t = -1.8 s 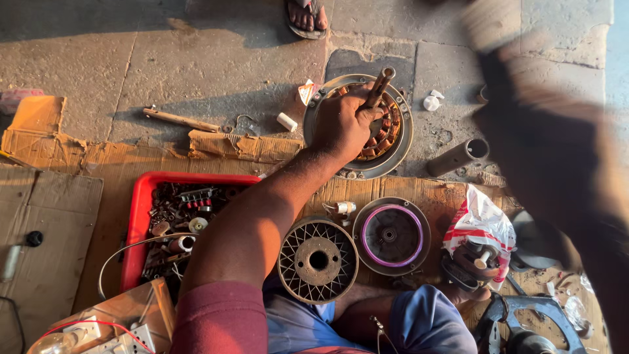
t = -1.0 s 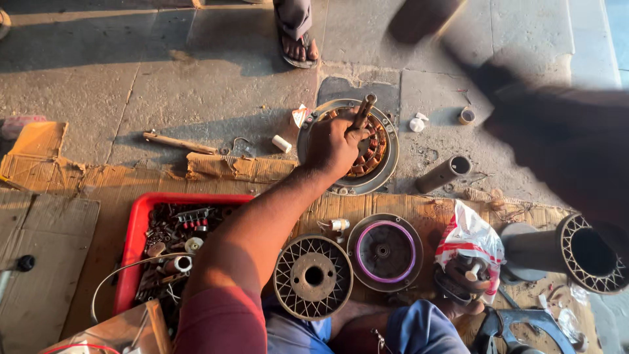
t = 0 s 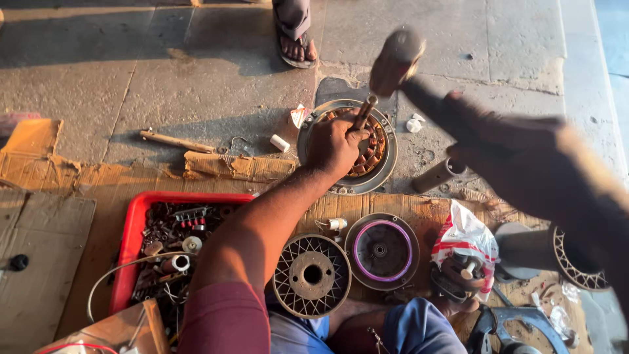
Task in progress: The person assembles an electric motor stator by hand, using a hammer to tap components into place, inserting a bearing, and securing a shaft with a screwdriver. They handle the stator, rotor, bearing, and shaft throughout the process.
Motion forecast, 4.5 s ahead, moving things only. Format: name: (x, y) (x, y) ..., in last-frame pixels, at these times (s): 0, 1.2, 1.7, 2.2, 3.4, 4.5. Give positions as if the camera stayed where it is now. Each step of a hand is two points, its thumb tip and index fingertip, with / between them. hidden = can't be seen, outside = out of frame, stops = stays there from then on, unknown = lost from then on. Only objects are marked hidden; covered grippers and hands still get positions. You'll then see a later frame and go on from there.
heavy hammer: (447, 113) (470, 126) (459, 149) (574, 133) (450, 124) (541, 98)
left hand: (368, 128)/(362, 121) (367, 127)/(364, 124) (367, 132)/(365, 126) (360, 131)/(357, 128) (369, 133)/(372, 133) (367, 136)/(365, 127)
right hand: (473, 160)/(470, 111) (495, 165)/(495, 123) (453, 171)/(455, 143) (573, 134)/(563, 126) (425, 144)/(424, 94) (460, 99)/(470, 32)

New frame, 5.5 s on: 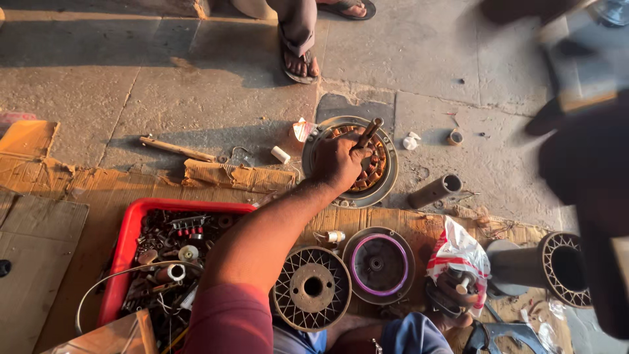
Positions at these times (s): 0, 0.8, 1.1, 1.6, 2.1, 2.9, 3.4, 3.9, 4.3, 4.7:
heavy hammer: (580, 84) (573, 209) (452, 182) (517, 203) (585, 218) (440, 169) (545, 178) (617, 208) (470, 206) (462, 284)
narrow metal tube punch: (367, 137) (367, 136) (366, 136) (361, 135) (366, 137) (369, 135) (367, 138) (367, 135) (367, 136) (243, 164)
left hand: (370, 149)/(370, 138) (372, 150)/(367, 134) (372, 144)/(369, 137) (365, 146)/(362, 135) (372, 150)/(370, 137) (371, 145)/(371, 132) (373, 148)/(372, 135) (375, 143)/(371, 139) (373, 144)/(370, 139) (270, 181)/(250, 192)
right hand: (515, 166)/(523, 122) (538, 143)/(545, 94) (441, 185)/(446, 146) (499, 199)/(499, 158) (545, 153)/(549, 113) (425, 172)/(419, 165) (515, 127)/(512, 99) (576, 131)/(565, 111) (471, 211)/(474, 176) (446, 284)/(446, 253)

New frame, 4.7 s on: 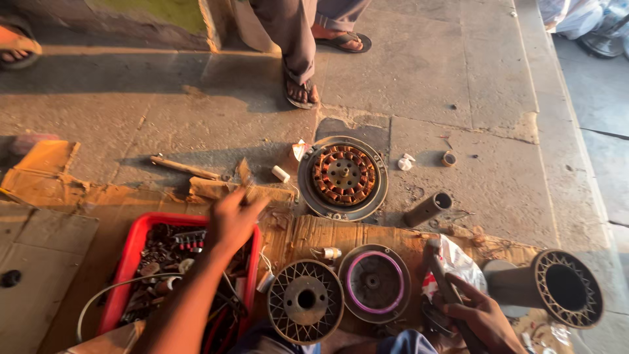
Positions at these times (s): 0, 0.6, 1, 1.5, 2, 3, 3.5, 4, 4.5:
heavy hammer: (454, 300) (435, 304) (426, 301) stops
narrow metal tube punch: (243, 179) (219, 274) stops
left hand: (269, 198)/(250, 208) (225, 290)/(206, 296) (335, 231)/(333, 229) (344, 235)/(344, 229) (344, 236)/(342, 234) (344, 238)/(341, 227) (343, 238)/(340, 227) (345, 239)/(340, 233) (344, 236)/(343, 226)
right hand: (442, 302)/(442, 272) (419, 306)/(423, 289) (425, 215)/(422, 208) (363, 218)/(322, 153) (364, 182)/(376, 177) (356, 185)/(361, 181) (359, 182)/(367, 182) (361, 184)/(366, 182) (383, 189)/(389, 181)

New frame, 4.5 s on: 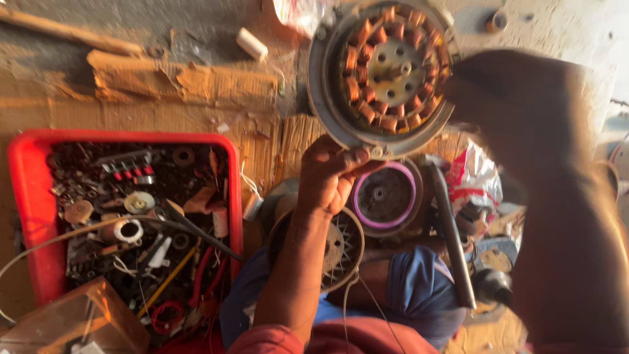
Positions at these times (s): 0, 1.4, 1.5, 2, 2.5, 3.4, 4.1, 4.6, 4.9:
copper-wound stator in round housing: (388, 76) (387, 73) (386, 72) (386, 73) (386, 73) (384, 75) (376, 74) (361, 84) (361, 90)
round cream motor end cover: (383, 197) (383, 197) (383, 197) (383, 197) (383, 197) (383, 196) (469, 187) (614, 81) (512, 99)
left hand: (359, 154)/(358, 139) (356, 156)/(357, 135) (357, 156)/(358, 136) (357, 156)/(361, 131) (347, 158)/(351, 134) (341, 160)/(344, 129) (334, 163)/(333, 125) (321, 169)/(319, 127) (320, 176)/(318, 129)
right hand: (439, 94)/(447, 77) (411, 83)/(415, 51) (411, 86)/(411, 58) (399, 88)/(402, 44) (409, 191)/(405, 184) (368, 205)/(372, 191) (484, 196)/(477, 182) outside/(609, 70) (532, 82)/(510, 80)

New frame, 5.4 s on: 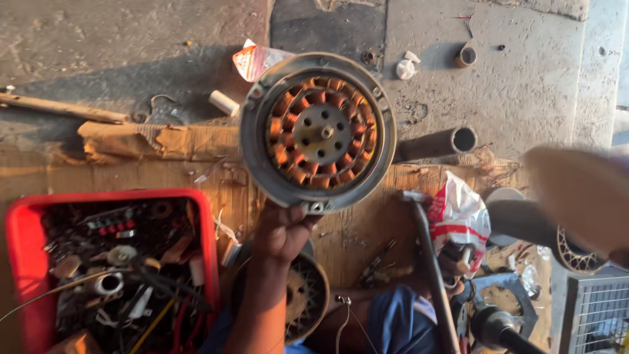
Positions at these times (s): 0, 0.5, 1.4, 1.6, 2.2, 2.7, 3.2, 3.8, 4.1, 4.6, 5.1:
purple rotor ring: hidden (367, 225) (501, 310) (474, 302) (358, 174) (328, 135) (327, 136) stops
round cream motor end cover: (580, 197) (362, 225) (351, 241) stops
left hand: (291, 215)/(294, 176) (304, 199)/(303, 188) (470, 317)/(469, 289) (428, 269)/(427, 232) (285, 135)/(285, 143) (269, 121)/(258, 138) (269, 125)/(254, 145) (268, 132)/(259, 133) (266, 132)/(261, 126) (277, 140)/(258, 140) (327, 137)/(235, 71)
right hand: (520, 218)/(540, 193) (369, 253)/(375, 214) (498, 247)/(510, 230) (432, 262)/(431, 228) (401, 132)/(393, 111) (381, 118)/(377, 100) (376, 125)/(378, 106) (380, 132)/(384, 112) (381, 127)/(389, 100) (384, 123)/(375, 120) (438, 226)/(426, 215)

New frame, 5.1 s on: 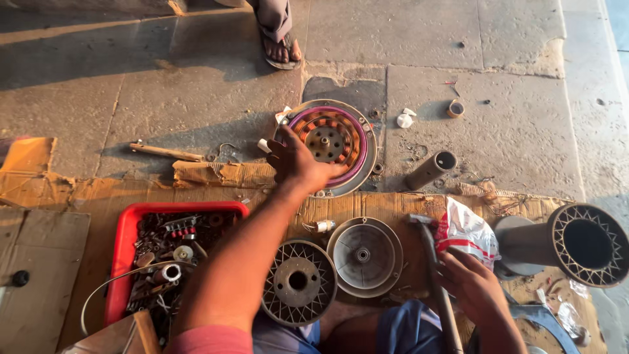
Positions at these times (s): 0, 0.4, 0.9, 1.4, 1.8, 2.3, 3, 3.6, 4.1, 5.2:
left hand: (340, 167)/(276, 123) (172, 179)/(157, 181) (263, 285)/(258, 269) (265, 287)/(261, 269) (265, 284)/(262, 270) (261, 282)/(261, 272) (240, 300)/(239, 287) (242, 321)/(238, 299) (253, 323)/(252, 303) (366, 258)/(365, 250)
right hand: (448, 249)/(439, 243) (460, 261)/(451, 250) (367, 269)/(363, 265) (347, 274)/(350, 271) (340, 279)/(347, 272) (332, 276)/(348, 269) (490, 290)/(487, 291) (381, 297)/(394, 297) (380, 304)/(384, 297) (445, 294)/(449, 285)

